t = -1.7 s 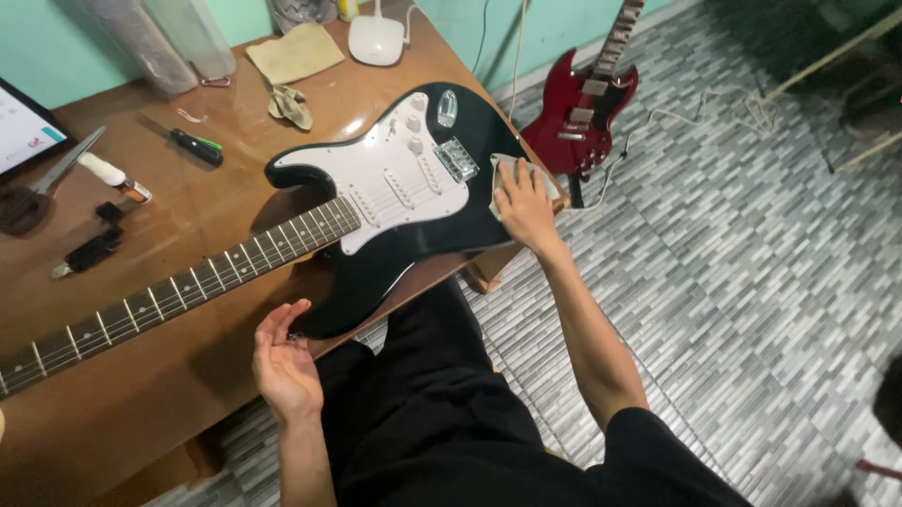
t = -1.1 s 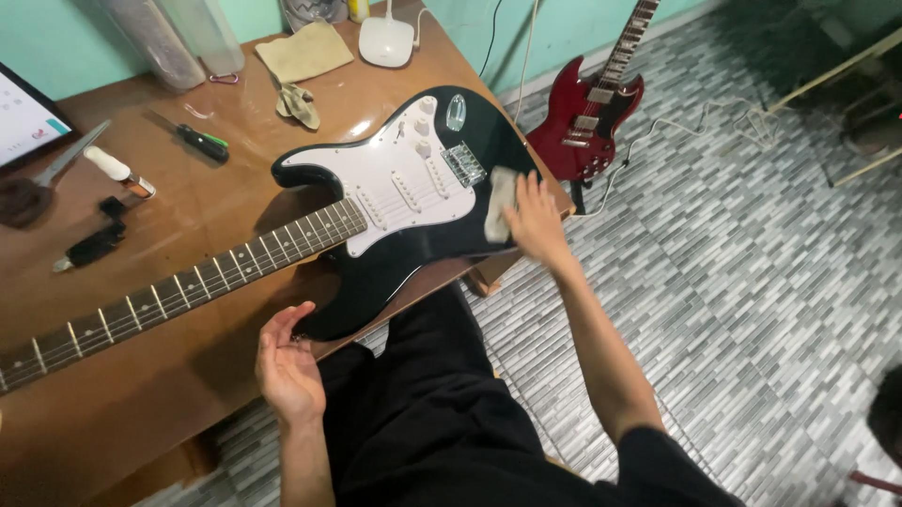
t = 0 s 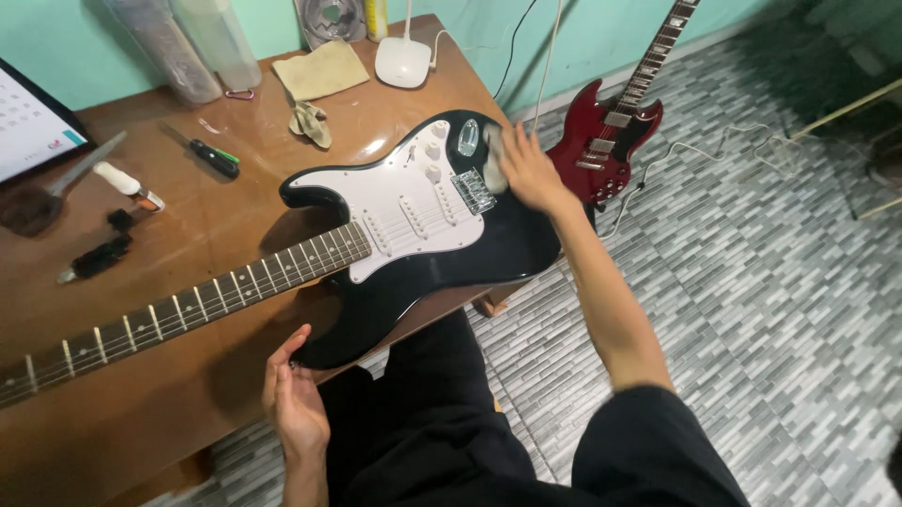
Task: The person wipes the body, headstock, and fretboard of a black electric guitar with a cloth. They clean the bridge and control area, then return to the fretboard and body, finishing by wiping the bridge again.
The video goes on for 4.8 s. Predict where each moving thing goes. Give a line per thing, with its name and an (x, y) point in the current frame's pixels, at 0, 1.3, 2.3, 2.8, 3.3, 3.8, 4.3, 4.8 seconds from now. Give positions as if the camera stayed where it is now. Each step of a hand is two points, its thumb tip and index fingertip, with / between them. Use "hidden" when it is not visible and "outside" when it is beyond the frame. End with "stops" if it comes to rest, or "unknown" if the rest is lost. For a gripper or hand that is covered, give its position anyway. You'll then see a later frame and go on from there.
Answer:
grey cleaning cloth: (498, 158) (494, 143) (470, 153) (484, 159) (374, 306) (309, 363) (342, 344) (509, 262)
left hand: (285, 365)/(301, 340) (286, 363)/(304, 338) (283, 365)/(301, 337) (281, 366)/(300, 339) (241, 385)/(265, 345) (204, 409)/(230, 368) (253, 384)/(258, 358) (268, 378)/(278, 355)
right hand: (510, 165)/(491, 134) (481, 171)/(467, 145) (459, 154)/(456, 139) (492, 165)/(479, 154) (353, 370)/(345, 310) (332, 377)/(320, 356) (349, 386)/(318, 382) (494, 280)/(508, 250)

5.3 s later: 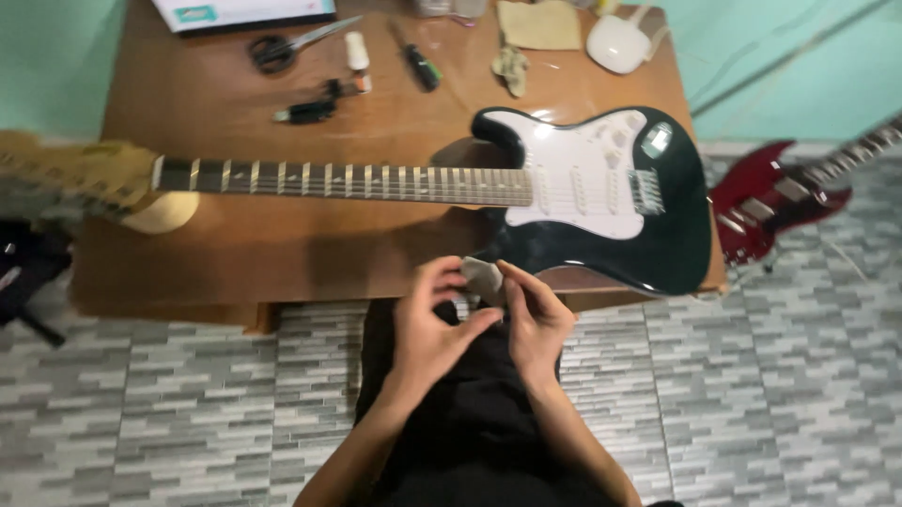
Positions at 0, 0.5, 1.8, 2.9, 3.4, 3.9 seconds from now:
grey cleaning cloth: (482, 280) (468, 323) (427, 316) (456, 345) (477, 340) (551, 214)
left hand: (504, 316)/(459, 259) (465, 320)/(450, 315) (433, 293)/(427, 288) (423, 336)/(437, 336) (455, 353)/(458, 337) (499, 200)/(477, 145)
right hand: (505, 280)/(505, 267) (483, 322)/(492, 318) (443, 354)/(434, 348) (473, 340)/(472, 328) (507, 309)/(509, 312) (590, 169)/(585, 174)

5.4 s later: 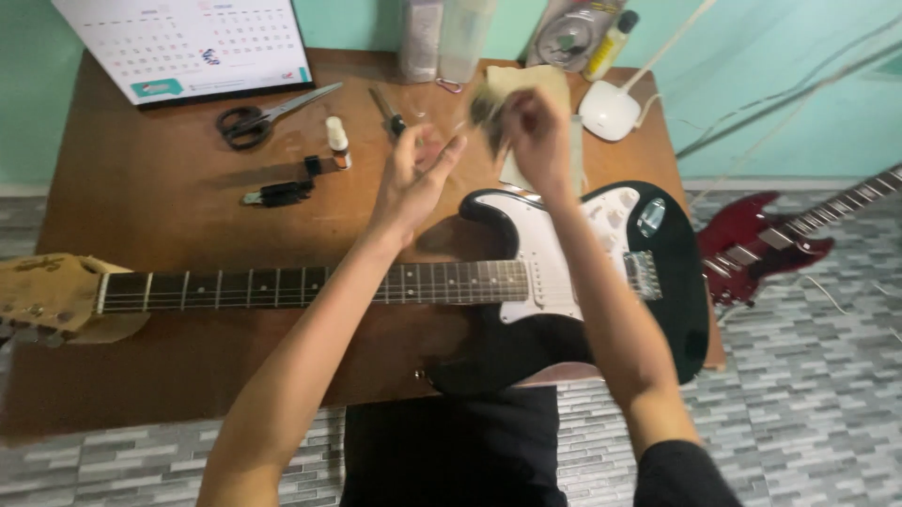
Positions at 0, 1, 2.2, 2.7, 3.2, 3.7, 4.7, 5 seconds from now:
stained beige cloth: (489, 113) (453, 403) (382, 436) outside outside (24, 256) (114, 255) (78, 257)
left hand: (460, 137)/(432, 130) (423, 413)/(416, 406) (368, 483)/(367, 443) outside outside outside (75, 257)/(108, 249) (61, 258)/(44, 250)
right hand: (510, 112)/(510, 108) (462, 404)/(464, 390) (374, 412)/(374, 396) (530, 357)/(518, 347) (512, 358)/(505, 354) (512, 363)/(504, 357) (428, 334)/(420, 317) (62, 284)/(40, 257)

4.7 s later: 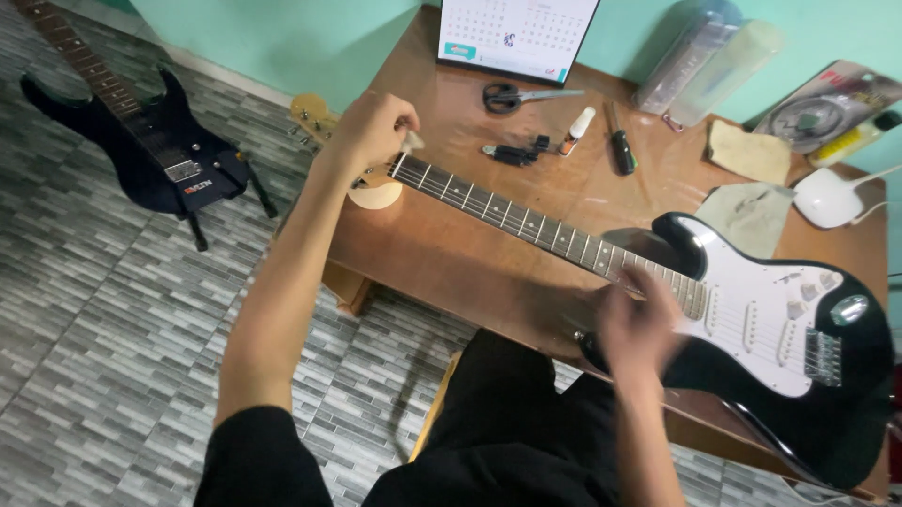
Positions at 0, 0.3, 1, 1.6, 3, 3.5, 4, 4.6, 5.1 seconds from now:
stained beige cloth: (410, 139) (405, 126) (402, 139) (386, 137) (406, 201) (397, 181) (406, 185) (454, 215) (485, 229)
left hand: (401, 127)/(417, 131) (408, 120)/(406, 109) (335, 142)/(330, 126) (335, 143)/(333, 126) (396, 196)/(400, 195) (369, 187)/(388, 181) (392, 177)/(389, 172) (431, 204)/(447, 194) (466, 202)/(484, 187)
right hand: (625, 287)/(622, 271) (399, 136)/(401, 112) (408, 138)/(407, 128) (390, 147)/(393, 140) (412, 186)/(406, 168) (454, 209)/(464, 181) (469, 210)/(473, 177) (505, 218)/(509, 183) (597, 278)/(615, 236)

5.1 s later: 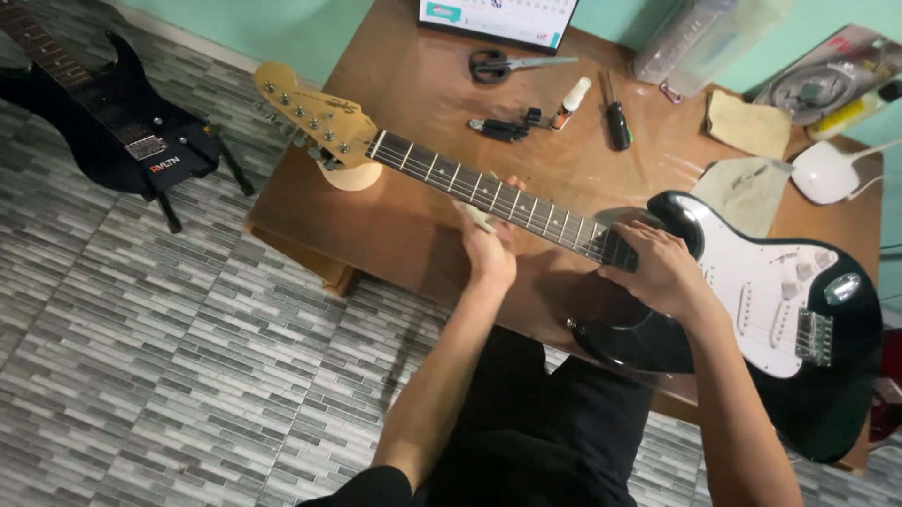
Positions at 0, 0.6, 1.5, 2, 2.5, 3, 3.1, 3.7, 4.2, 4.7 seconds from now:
stained beige cloth: (479, 217) (556, 240) (546, 292) (560, 337) (547, 313) (494, 288) (494, 287) (481, 296) (474, 276) (424, 203)
left hand: (459, 189)/(478, 171) (550, 220)/(543, 223) (539, 302)/(508, 274) (561, 324)/(553, 318) (547, 285)/(584, 299) (482, 273)/(510, 264) (475, 271)/(501, 261) (474, 259)/(486, 270) (446, 251)/(461, 248) (394, 192)/(406, 183)
right hand: (598, 272)/(617, 226) (610, 271)/(622, 226) (584, 281)/(576, 273) (568, 329)/(574, 297) (572, 291)/(575, 290) (502, 300)/(530, 281) (504, 304)/(529, 288) (513, 308)/(527, 296) (493, 301)/(496, 298) (671, 343)/(678, 335)

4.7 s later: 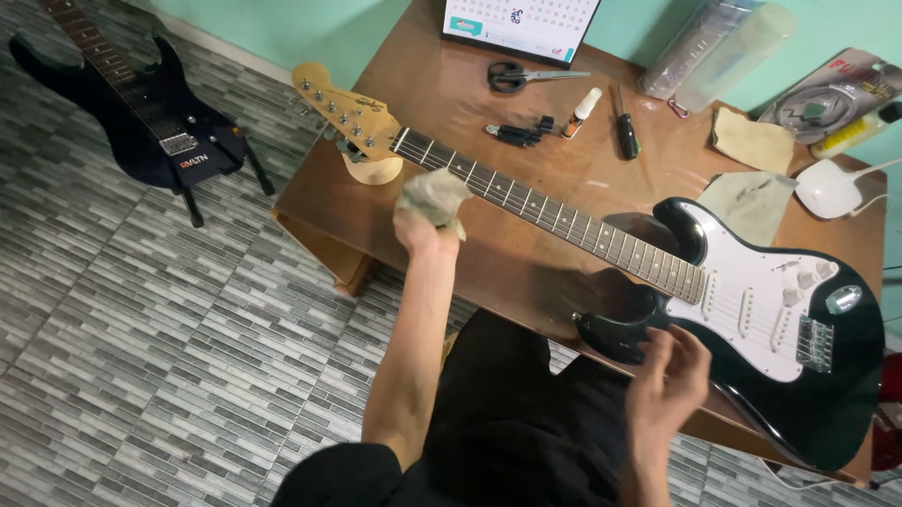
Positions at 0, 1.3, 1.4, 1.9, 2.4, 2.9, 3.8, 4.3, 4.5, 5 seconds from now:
stained beige cloth: (435, 199) (526, 203) (515, 201) (433, 152) (617, 250) (619, 256) (594, 271) (562, 258) (522, 212) (554, 208)
left hand: (407, 188)/(419, 179) (493, 211)/(516, 195) (472, 202)/(485, 186) (413, 151)/(417, 150) (598, 217)/(630, 219) (588, 229)/(619, 233) (546, 231)/(612, 238) (517, 234)/(566, 230) (463, 203)/(517, 184) (505, 198)/(537, 182)
right hand: (665, 333)/(672, 327) (594, 337)/(611, 319) (595, 337)/(611, 319) (590, 336)/(613, 319) stops

